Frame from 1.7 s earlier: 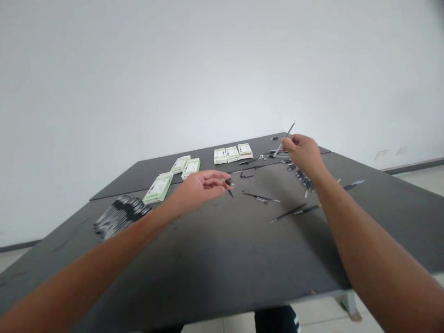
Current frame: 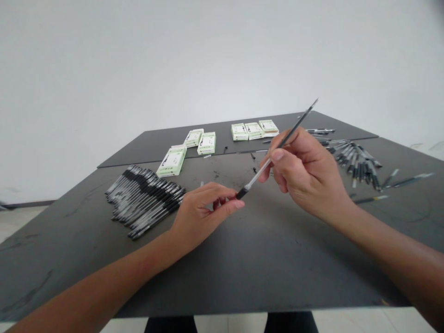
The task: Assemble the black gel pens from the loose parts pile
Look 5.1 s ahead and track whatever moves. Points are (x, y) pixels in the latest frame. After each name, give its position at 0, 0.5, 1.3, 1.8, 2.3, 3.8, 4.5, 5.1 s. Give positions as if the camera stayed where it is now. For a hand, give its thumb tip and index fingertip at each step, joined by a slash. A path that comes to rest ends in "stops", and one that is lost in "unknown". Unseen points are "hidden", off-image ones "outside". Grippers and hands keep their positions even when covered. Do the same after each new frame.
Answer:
black gel pen barrel: (234, 198) (238, 199) (243, 213) (244, 215) (244, 216) (237, 205) (241, 206) (244, 209)
thin black ink refill: (282, 144) (256, 169) hidden hidden hidden hidden hidden hidden
left hand: (240, 203)/(239, 204) (240, 204)/(239, 207) (247, 219)/(248, 217) (248, 219)/(249, 220) (247, 220)/(248, 223) (238, 212)/(238, 213) (240, 213)/(241, 214) (245, 216)/(246, 218)
right hand: (269, 151)/(272, 159) (257, 168)/(260, 168) (375, 108)/(352, 120) (300, 141)/(298, 138) (292, 140)/(293, 138) (258, 185)/(248, 174) (262, 196)/(256, 185) (246, 198)/(260, 198)

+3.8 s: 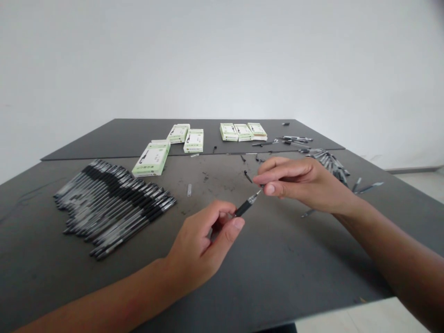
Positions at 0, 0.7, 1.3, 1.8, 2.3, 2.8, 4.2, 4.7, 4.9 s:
silver cone pen tip: (259, 191) (263, 197) (257, 196) (252, 194) (244, 190) (248, 193) (240, 187) (233, 185) (234, 185)
left hand: (237, 222)/(236, 224) (238, 223)/(239, 224) (243, 226)/(244, 228) (246, 225)/(251, 236) (243, 219)/(248, 231) (246, 220)/(250, 235) (239, 216)/(244, 231) (239, 210)/(240, 222) (239, 211)/(241, 221)
right hand: (263, 195)/(253, 182) (267, 206)/(261, 194) (250, 209)/(262, 208) (247, 201)/(241, 198) (259, 176)/(229, 184) (250, 187)/(229, 201) (248, 195)/(229, 198) (359, 117)/(352, 141) (371, 129)/(361, 145)

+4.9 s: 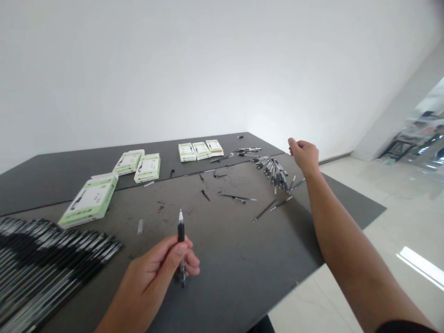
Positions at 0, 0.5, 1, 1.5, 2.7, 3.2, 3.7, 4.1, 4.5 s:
silver cone pen tip: (181, 216) (180, 220) (180, 222) (187, 219) (193, 218) (195, 220) (190, 219) stops
left hand: (186, 242)/(192, 251) (185, 245)/(185, 256) (185, 247)/(185, 253) (188, 249)/(192, 254) (191, 249)/(197, 254) (191, 253)/(194, 264) (186, 251)/(190, 265) (184, 247)/(190, 261) (184, 245)/(188, 263)
right hand: (290, 140)/(289, 152) (285, 158)/(287, 157) (282, 159)/(284, 157) (278, 159)/(281, 159) (278, 154)/(281, 153) (272, 153)/(276, 149) (244, 159)/(246, 155) (238, 161)/(238, 158) (263, 156)/(265, 153)

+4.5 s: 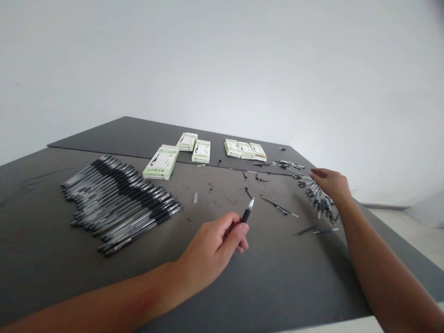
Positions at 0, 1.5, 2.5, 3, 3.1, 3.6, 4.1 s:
black gel pen barrel: (243, 222) (237, 228) (244, 229) (244, 230) (243, 229) (243, 233) (236, 233)
silver cone pen tip: (251, 203) (242, 204) (254, 209) (254, 211) (254, 211) (254, 215) (243, 215)
left hand: (247, 224)/(244, 241) (244, 225)/(241, 236) (250, 230)/(245, 242) (250, 232)/(241, 245) (249, 233)/(241, 243) (248, 235)/(242, 244) (241, 234)/(236, 247)
right hand: (311, 174)/(311, 171) (337, 182)/(337, 182) unknown

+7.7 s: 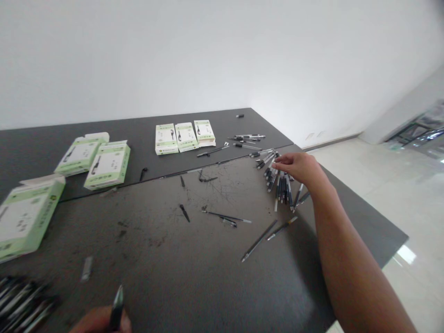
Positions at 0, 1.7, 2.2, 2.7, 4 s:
black gel pen barrel: hidden hidden (110, 309) (102, 332) (20, 321)
silver cone pen tip: hidden hidden (123, 271) (112, 298) (17, 283)
right hand: (274, 165)/(276, 163) (260, 162)/(258, 164) (258, 160)/(257, 154) (214, 184)/(212, 168) (63, 306)/(74, 284)

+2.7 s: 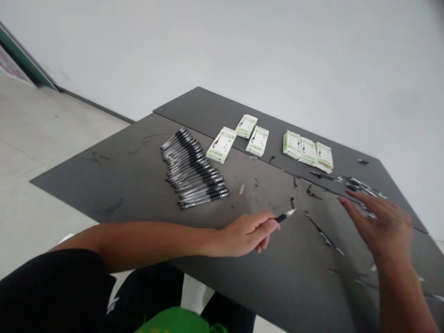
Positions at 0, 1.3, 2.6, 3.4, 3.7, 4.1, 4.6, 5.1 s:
black gel pen barrel: (277, 220) (251, 189) (258, 204) (258, 196) (258, 198) (256, 192) (262, 188) (264, 197)
silver cone pen tip: (291, 212) (256, 175) (270, 191) (267, 183) (266, 186) (266, 178) (271, 176) (278, 190)
clear plastic pen cap: hidden (263, 192) (274, 210) (276, 201) (275, 204) (272, 207) (272, 199) (277, 208)
black pen cap clip: (292, 203) (292, 203) (293, 200) (285, 208) (284, 210) (284, 213) (281, 209) (289, 211)
left hand: (276, 223)/(278, 235) (263, 193)/(252, 202) (275, 211)/(273, 213) (275, 202)/(273, 209) (276, 207)/(272, 211) (277, 211)/(273, 210) (281, 205)/(276, 205) (280, 216)/(275, 215)
right hand: (345, 201)/(345, 190) (264, 197)/(256, 190) (291, 203)/(295, 197) (286, 205)/(285, 197) (282, 202)/(281, 196) (280, 207)/(279, 199) (278, 206)/(279, 199) (285, 207)/(283, 199)

